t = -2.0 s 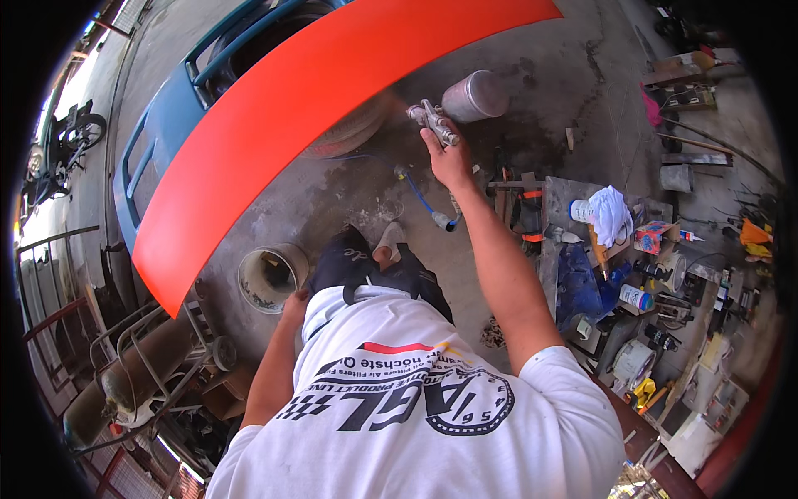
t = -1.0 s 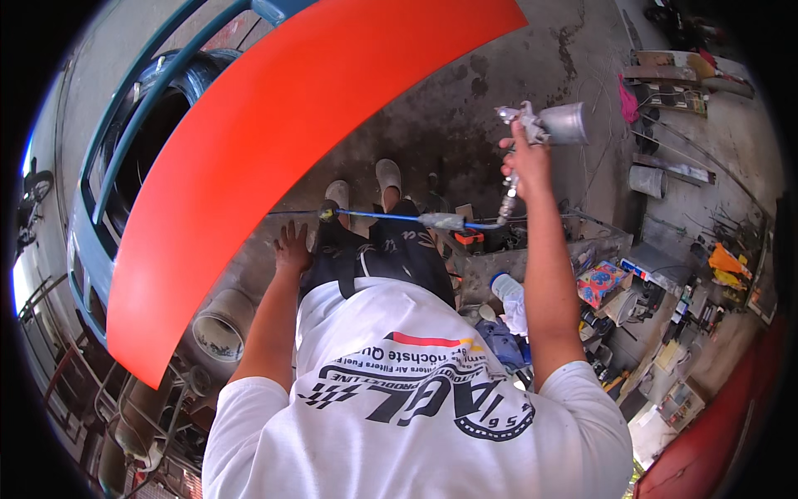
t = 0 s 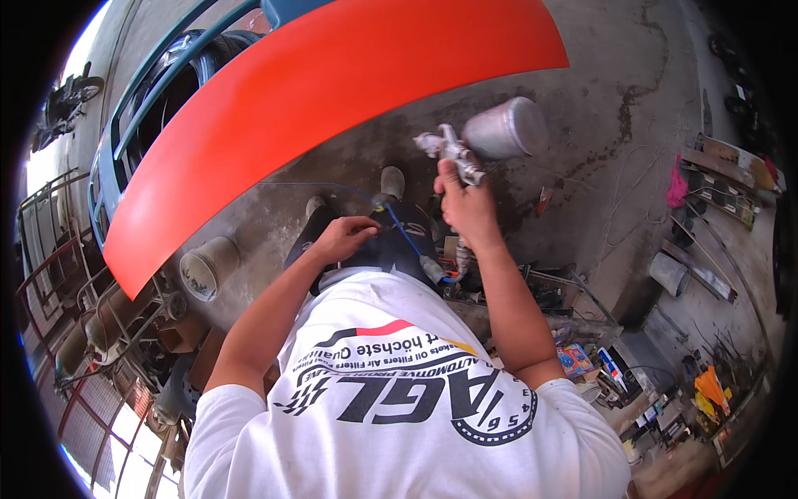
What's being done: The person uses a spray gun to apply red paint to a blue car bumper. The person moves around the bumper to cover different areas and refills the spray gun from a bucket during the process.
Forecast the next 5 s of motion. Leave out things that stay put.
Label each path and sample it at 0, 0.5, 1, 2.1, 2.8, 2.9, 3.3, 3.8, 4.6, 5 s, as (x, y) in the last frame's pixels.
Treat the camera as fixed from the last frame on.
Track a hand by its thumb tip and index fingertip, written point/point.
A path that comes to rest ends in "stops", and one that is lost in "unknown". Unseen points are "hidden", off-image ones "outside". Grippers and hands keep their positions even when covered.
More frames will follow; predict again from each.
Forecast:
silver spray gun with paint cup: (471, 147) (427, 144) (363, 148) (329, 142) (269, 146) (244, 158) (278, 153) (238, 209) (221, 255) (176, 287)
blue air hose: (401, 230) (335, 225) (286, 230) (281, 260) (254, 262) (245, 266) (258, 258) (241, 288) (232, 315) (219, 321)
left hand: (375, 233)/(378, 230) (411, 230)/(420, 235) (367, 244)/(386, 245) (277, 269)/(280, 264) (270, 277)/(274, 272) (270, 277)/(273, 271) (266, 283)/(269, 278) (259, 287)/(260, 281) (226, 310)/(228, 305) (226, 314)/(228, 309)
right hand: (445, 160)/(440, 160) (394, 162)/(400, 152) (339, 171)/(344, 170) (306, 164)/(311, 164) (248, 172)/(255, 156) (226, 187)/(232, 171) (260, 177)/(266, 163) (227, 234)/(230, 213) (212, 265)/(215, 246) (177, 306)/(176, 286)

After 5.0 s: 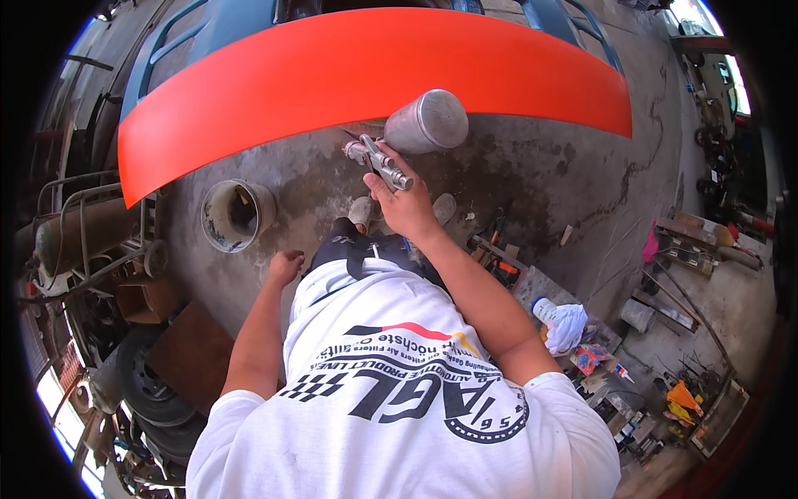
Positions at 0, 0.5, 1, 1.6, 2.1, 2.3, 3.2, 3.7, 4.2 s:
silver spray gun with paint cup: (397, 147) (447, 147) (276, 164) (252, 188) (150, 236) (131, 243) (135, 230) (101, 235) (129, 215)
blue air hose: (429, 223) (393, 228) (338, 171) (291, 232) (239, 247) (226, 244) (235, 243) (202, 246) (226, 239)
left hand: (302, 258)/(301, 254) (301, 272)/(301, 269) (310, 219)/(297, 199) (259, 200)/(266, 196) (162, 237)/(171, 238) (141, 245)/(151, 246) (146, 233)/(157, 234) (109, 240)/(121, 245) (140, 221)/(154, 224)
right hand: (371, 175)/(381, 149) (411, 160)/(423, 140) (263, 218)/(271, 174) (381, 247)/(378, 235) (345, 215)/(343, 206) (358, 218)/(357, 210) (369, 208)/(368, 200) (382, 210)/(381, 202) (387, 207)/(386, 200)

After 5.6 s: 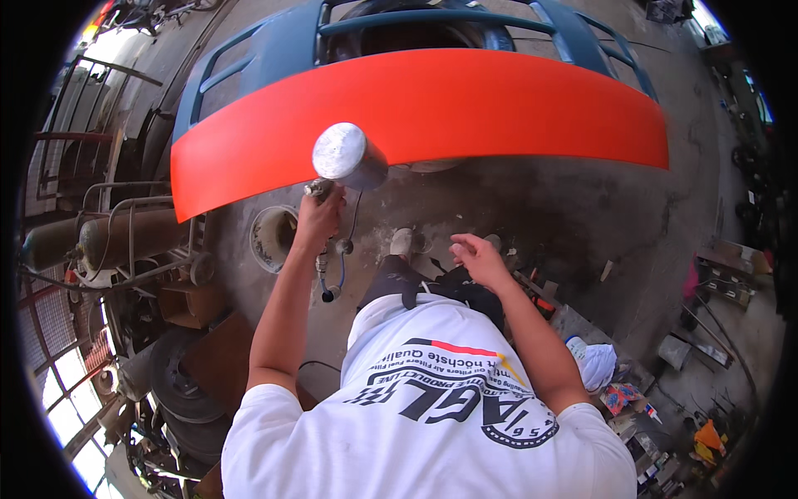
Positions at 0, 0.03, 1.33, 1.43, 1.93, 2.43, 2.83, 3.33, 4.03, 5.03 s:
silver spray gun with paint cup: (342, 165) (364, 160) (661, 207) (667, 205) (679, 229) (671, 214) (655, 218) (539, 218) (294, 247) (200, 276)
blue air hose: (343, 256) (352, 251) (611, 228) (618, 228) (629, 204) (616, 190) (576, 211) (446, 249) (253, 358) (170, 279)
left hand: (335, 186)/(337, 198) (358, 182)/(359, 194) (460, 218)/(450, 222) (501, 194)/(490, 198) (541, 215)/(528, 213) (583, 206)/(570, 203) (513, 267)/(505, 272) (423, 298)/(424, 297) (228, 341)/(252, 327) (158, 264)/(168, 258)
right hand: (456, 247)/(455, 239) (459, 247)/(457, 238) (653, 207)/(643, 217) (660, 205)/(651, 217) (675, 217)/(667, 213) (668, 200)/(660, 199) (649, 203)/(637, 205) (513, 207)/(506, 217) (268, 261)/(275, 268) (188, 262)/(192, 265)

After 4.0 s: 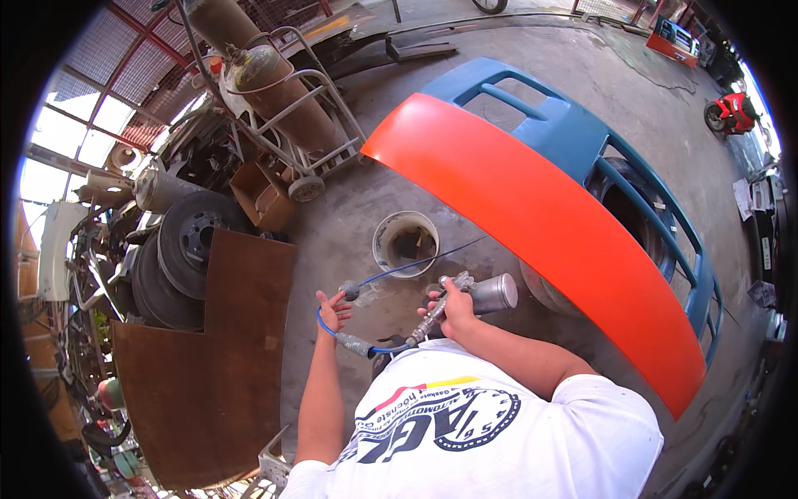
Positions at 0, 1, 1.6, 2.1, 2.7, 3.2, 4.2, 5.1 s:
silver spray gun with paint cup: (474, 292) (360, 223) (382, 155) (371, 167) (321, 100) (356, 65) (557, 41) (577, 63)
blue air hose: (324, 322) (288, 176) (317, 88) (388, 91) (414, 68) (441, 63) (529, 29) (565, 49)
left hand: (320, 291)/(345, 297) (291, 154)/(303, 159) (331, 72)/(335, 76) (396, 88)/(400, 88) (424, 66)/(424, 74) (438, 49)/(440, 54) unknown
right hand: (445, 281)/(439, 289) (354, 198)/(352, 203) (385, 135)/(383, 138) (393, 156)/(395, 163) (340, 107)/(340, 113) (376, 66)/(373, 74) (556, 38)/(556, 42) (577, 59)/(576, 64)

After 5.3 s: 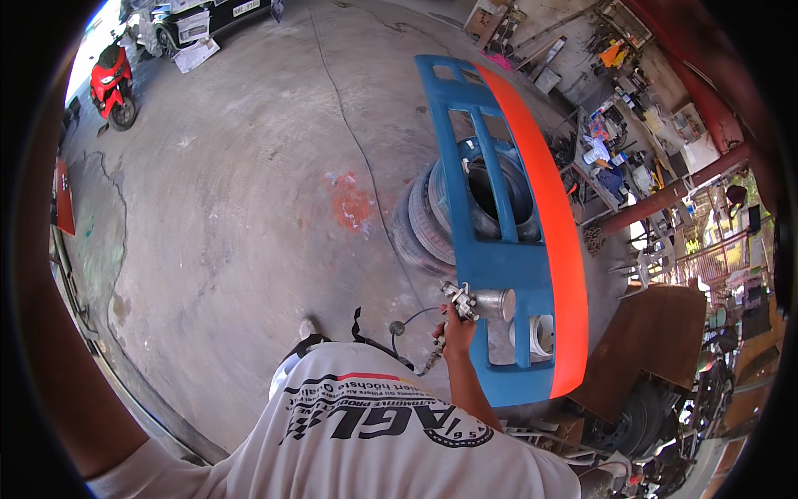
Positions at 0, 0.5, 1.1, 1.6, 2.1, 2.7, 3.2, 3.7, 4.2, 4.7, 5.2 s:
silver spray gun with paint cup: (474, 303) (437, 283) (484, 185) (530, 177) (436, 226) (401, 276) (454, 264) (458, 276) (425, 193) (436, 204) (400, 183)
blue air hose: (398, 328) (386, 287) (409, 213) (408, 167) (386, 288) (384, 215) (431, 205) (440, 195) hidden hidden hidden
left hand: (382, 340)/(393, 305) (237, 221)/(275, 188) (154, 25)/outside (217, 20)/(256, 8) (240, 12)/(274, 4) (285, 219)/(295, 227) (426, 157)/(425, 161) (470, 108)/(461, 124) (494, 140)/(471, 148) (501, 133)/(498, 142) (527, 149)/(515, 157)
right hand: (450, 305)/(449, 304) (413, 284)/(411, 284) (459, 188)/(462, 186) (504, 188)/(508, 184) (401, 234)/(409, 231) (376, 265)/(383, 270) (437, 252)/(428, 257) (449, 262)/(442, 264) (420, 184)/(413, 187) (429, 193)/(422, 196) (398, 173)/(391, 178)

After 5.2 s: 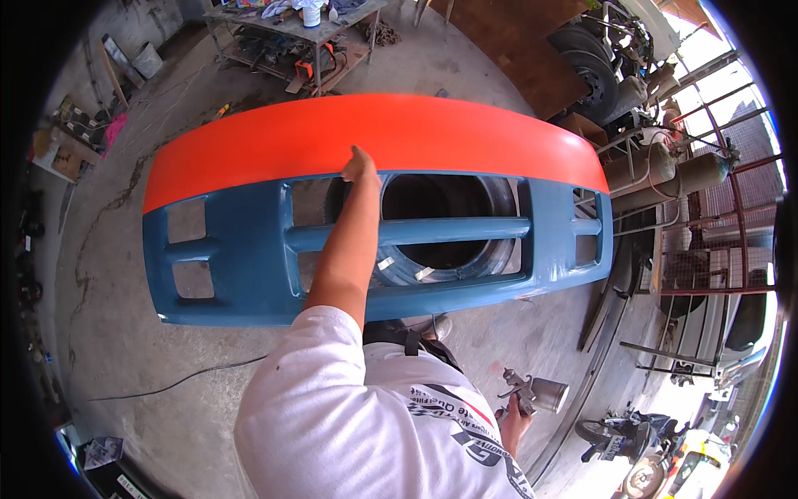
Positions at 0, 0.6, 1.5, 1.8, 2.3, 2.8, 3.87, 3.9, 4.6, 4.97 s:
silver spray gun with paint cup: (530, 392) (552, 375) (583, 386) (587, 377) (616, 345) (633, 313) (646, 291) (643, 291) (643, 306) (642, 302)
left hand: (352, 144)/(353, 162) (466, 323)/(465, 328) (545, 301)/(542, 308) (508, 188)/(502, 189) (511, 183)/(486, 182) (605, 251)/(601, 246) (635, 281)/(633, 280) (636, 279)/(634, 278) (632, 298)/(634, 296) (631, 295)/(631, 292)
right hand: (514, 394)/(514, 397) (537, 376)/(531, 378) (576, 384)/(571, 383) (581, 376)/(576, 377) (610, 344)/(605, 345) (626, 309)/(621, 312) (643, 293)/(640, 291) (642, 296)/(640, 292) (641, 310)/(639, 307) (642, 307)/(640, 303)

